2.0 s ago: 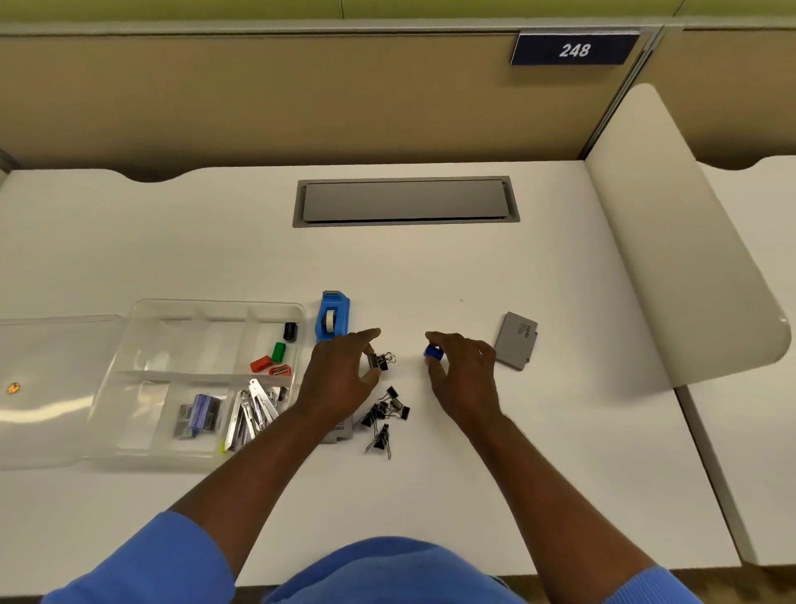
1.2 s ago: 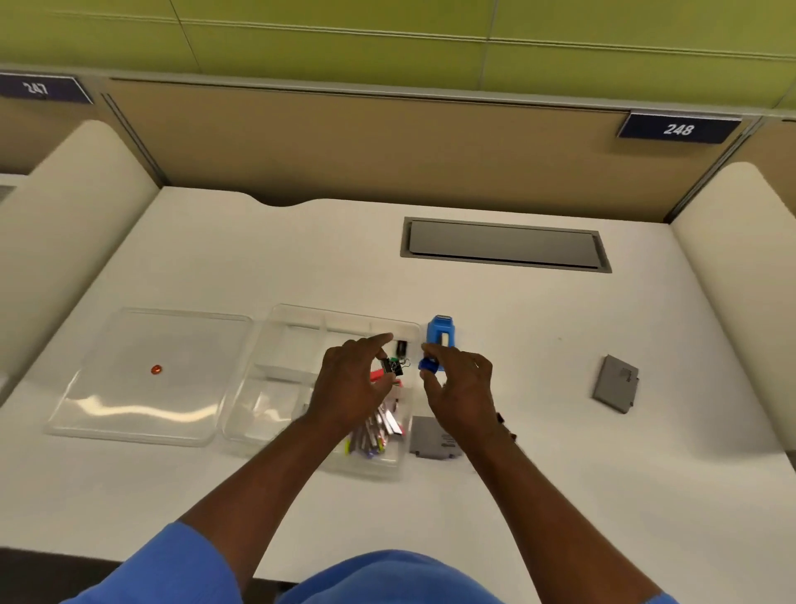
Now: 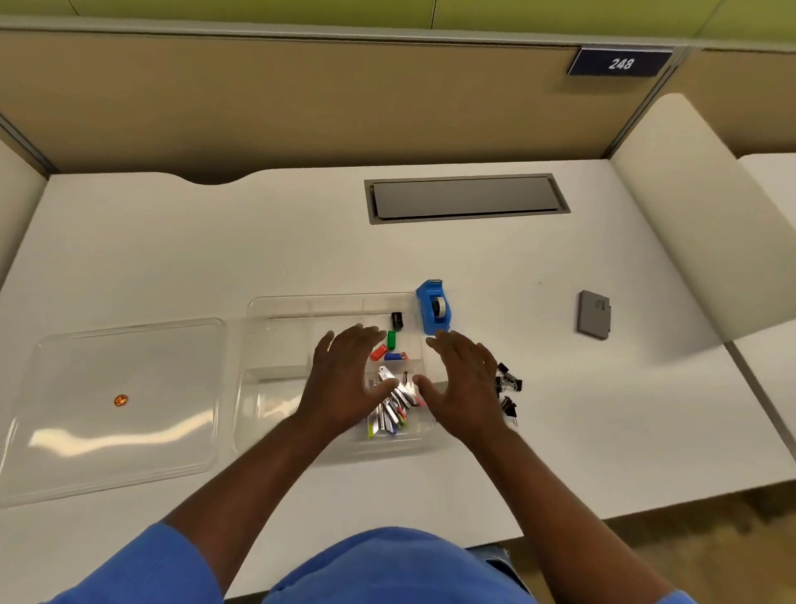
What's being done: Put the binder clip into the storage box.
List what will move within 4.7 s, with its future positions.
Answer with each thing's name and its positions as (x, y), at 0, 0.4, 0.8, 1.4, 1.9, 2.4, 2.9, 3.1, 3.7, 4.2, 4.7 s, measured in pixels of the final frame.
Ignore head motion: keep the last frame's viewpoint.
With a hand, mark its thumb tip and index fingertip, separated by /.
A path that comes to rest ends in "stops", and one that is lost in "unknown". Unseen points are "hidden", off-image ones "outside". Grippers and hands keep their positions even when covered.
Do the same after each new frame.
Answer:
bunch of black binder clips: (509, 392) (509, 392) (509, 392) (507, 391) (512, 394) (501, 371) (422, 360) (373, 353) (341, 330) stops
left hand: (395, 379)/(380, 332) (490, 413)/(475, 361) (529, 418)/(501, 375) (523, 412)/(522, 394) (522, 406)/(521, 387) (514, 384)/(516, 366) (421, 374)/(423, 354) (363, 366)/(365, 345) (326, 355)/(321, 322) (381, 377)/(367, 329) (482, 384)/(469, 335)
right hand: (418, 377)/(431, 342) (516, 396)/(514, 363) (536, 400)/(528, 364) (521, 396)/(503, 380) (543, 386)/(525, 385) (532, 367)/(518, 364) (447, 361)/(433, 355) (399, 357)/(383, 352) (344, 352)/(341, 326) (378, 380)/(391, 340) (489, 381)/(495, 342)

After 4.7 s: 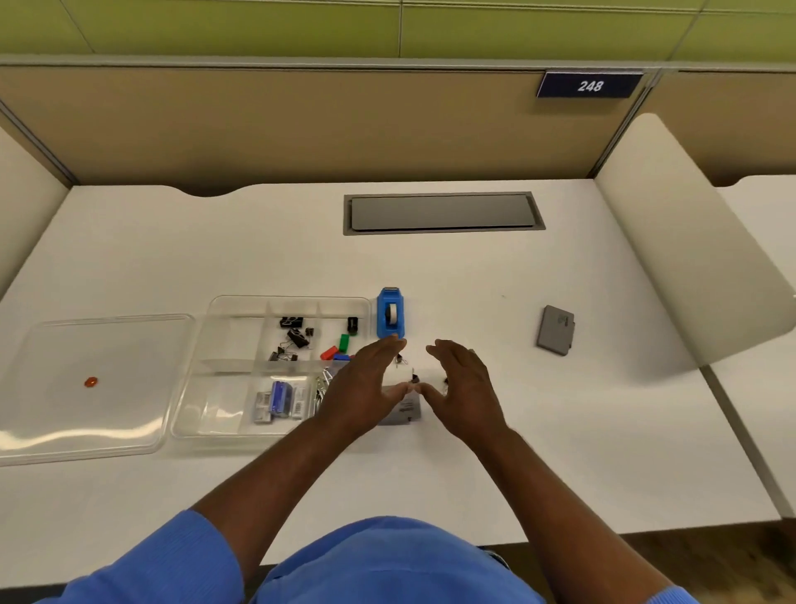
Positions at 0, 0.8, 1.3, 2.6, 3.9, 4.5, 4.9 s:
black binder clip: (399, 360) (409, 364) (415, 367) (408, 365) (279, 329) hidden hidden
pair of black binder clips: (458, 385) (450, 382) (482, 384) (479, 389) (309, 331) hidden hidden
left hand: (411, 386)/(401, 337) (424, 374)/(410, 345) (416, 368)/(416, 363) (415, 367)/(417, 362) (289, 336)/(287, 312) (283, 344)/(265, 297) (323, 376)/(304, 317)
right hand: (421, 385)/(431, 348) (466, 402)/(444, 380) (495, 402)/(475, 397) (478, 391)/(472, 391) (307, 333)/(296, 327) (285, 341)/(297, 301) (324, 371)/(353, 327)

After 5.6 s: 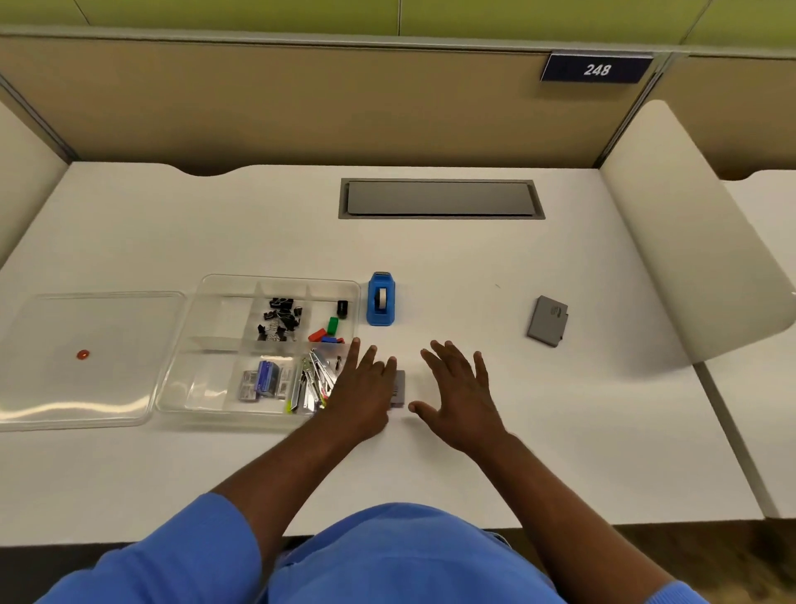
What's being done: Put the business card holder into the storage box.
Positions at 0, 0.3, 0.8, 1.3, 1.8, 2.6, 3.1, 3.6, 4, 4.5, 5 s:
small black binder clip: (395, 373) (395, 373) (395, 373) hidden hidden hidden (395, 374) (351, 349) (281, 311) hidden hidden
gray business card holder: (396, 389) (412, 398) (418, 409) (410, 414) (428, 404) (430, 402) (420, 415) (404, 369) (336, 331) (259, 326) (209, 308)
left hand: (390, 412)/(392, 357) (413, 417)/(406, 367) (425, 427)/(415, 375) (402, 389)/(408, 376) (398, 383)/(409, 372) (400, 387)/(404, 382) (393, 379)/(396, 376) (355, 354)/(348, 344) (276, 317)/(271, 308) (249, 357)/(253, 285) (206, 342)/(205, 273)
right hand: (413, 403)/(426, 351) (433, 408)/(441, 358) (433, 411)/(434, 368) (417, 435)/(412, 391) (437, 426)/(435, 380) (435, 416)/(441, 389) (420, 428)/(428, 393) (412, 366)/(409, 360) (339, 329)/(345, 322) (274, 324)/(275, 317) (219, 302)/(227, 294)

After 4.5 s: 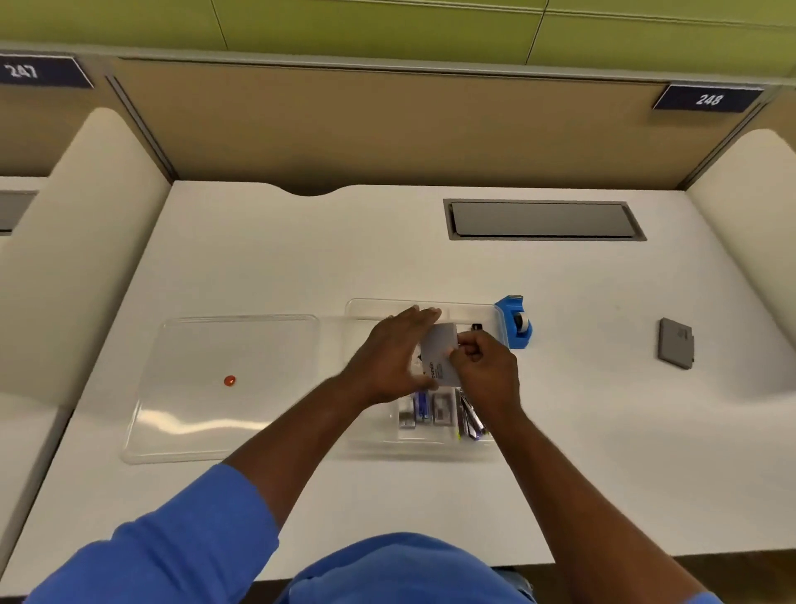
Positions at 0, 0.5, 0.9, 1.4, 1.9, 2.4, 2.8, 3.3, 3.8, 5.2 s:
gray business card holder: (440, 354) (382, 336) (377, 332) (376, 334) (368, 335) (364, 335) (365, 334) (363, 337) (377, 341) (377, 341)
left hand: (436, 385)/(433, 313) (381, 369)/(371, 300) (375, 361)/(371, 298) (375, 355)/(367, 300) (370, 362)/(361, 294) (368, 364)/(357, 295) (368, 364)/(359, 297) (371, 361)/(358, 290) (402, 367)/(382, 285) (674, 367)/(668, 310)
right hand: (454, 352)/(456, 344) (388, 328)/(393, 320) (388, 327)/(390, 318) (364, 349)/(388, 327) (361, 357)/(379, 324) (360, 357)/(378, 317) (371, 333)/(371, 316) (365, 356)/(374, 327) (398, 355)/(419, 304) (679, 363)/(698, 317)

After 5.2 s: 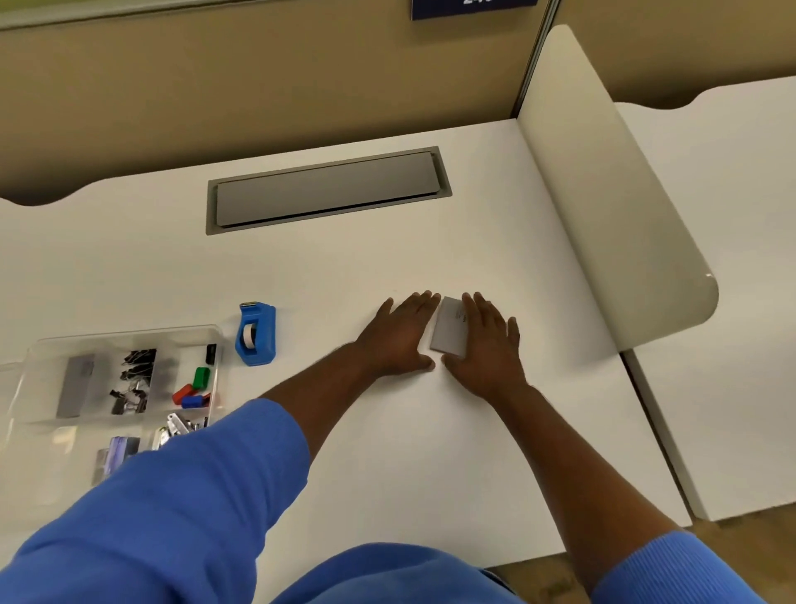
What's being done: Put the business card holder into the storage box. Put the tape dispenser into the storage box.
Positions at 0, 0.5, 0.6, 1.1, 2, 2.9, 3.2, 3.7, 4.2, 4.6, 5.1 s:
gray business card holder: (451, 326) (435, 341) (429, 345) (361, 364) (83, 388) (71, 388) stops
left hand: (435, 364)/(434, 293) (428, 371)/(432, 300) (420, 375)/(425, 304) (351, 362)/(339, 321) (32, 382)/(34, 334) (10, 450)/(11, 349) (7, 441)/(4, 342) (138, 411)/(126, 320) (245, 373)/(241, 287) (257, 366)/(260, 287) (258, 364)/(257, 275)
right hand: (447, 356)/(470, 297) (428, 373)/(449, 307) (420, 379)/(442, 311) (342, 408)/(364, 333) (63, 403)/(63, 396) (28, 397)/(53, 391) (24, 398)/(48, 374) (167, 398)/(172, 360) (256, 377)/(271, 313) (243, 364)/(262, 307) (249, 359)/(261, 299)

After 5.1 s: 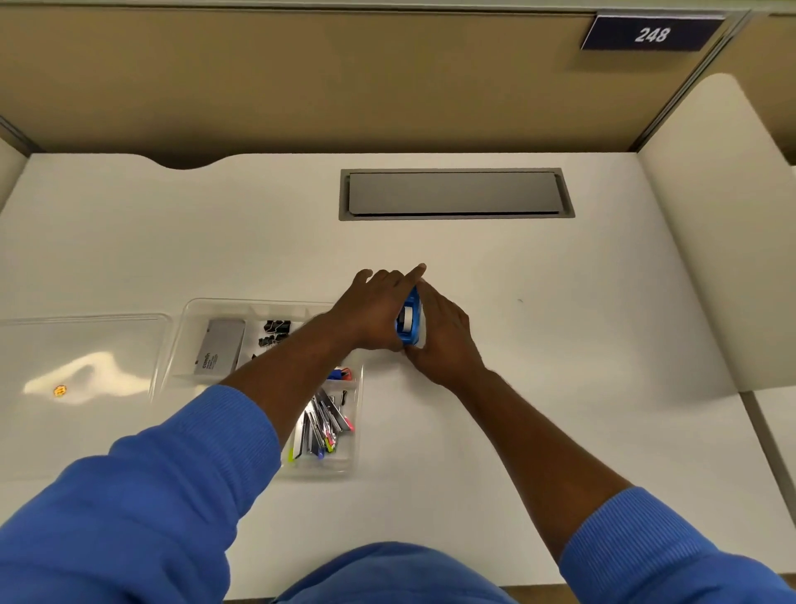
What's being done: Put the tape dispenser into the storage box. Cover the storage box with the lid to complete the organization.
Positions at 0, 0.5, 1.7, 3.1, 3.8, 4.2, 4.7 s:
blue tape dispenser: (409, 318) (381, 343) (170, 425) stops
clear plastic lid with orange sticker: (60, 392) (60, 392) (60, 392) (60, 392) (57, 393) (29, 391) (155, 345)
left hand: (407, 350)/(420, 266) (385, 384)/(386, 279) (132, 471)/(154, 368) (15, 454)/outside outside outside (7, 362)/(30, 341)
right hand: (397, 344)/(416, 290) (371, 381)/(382, 307) (156, 472)/(173, 387) (43, 439)/(69, 364) (59, 392)/(133, 350) (39, 372)/(97, 333) (190, 332)/(227, 303)

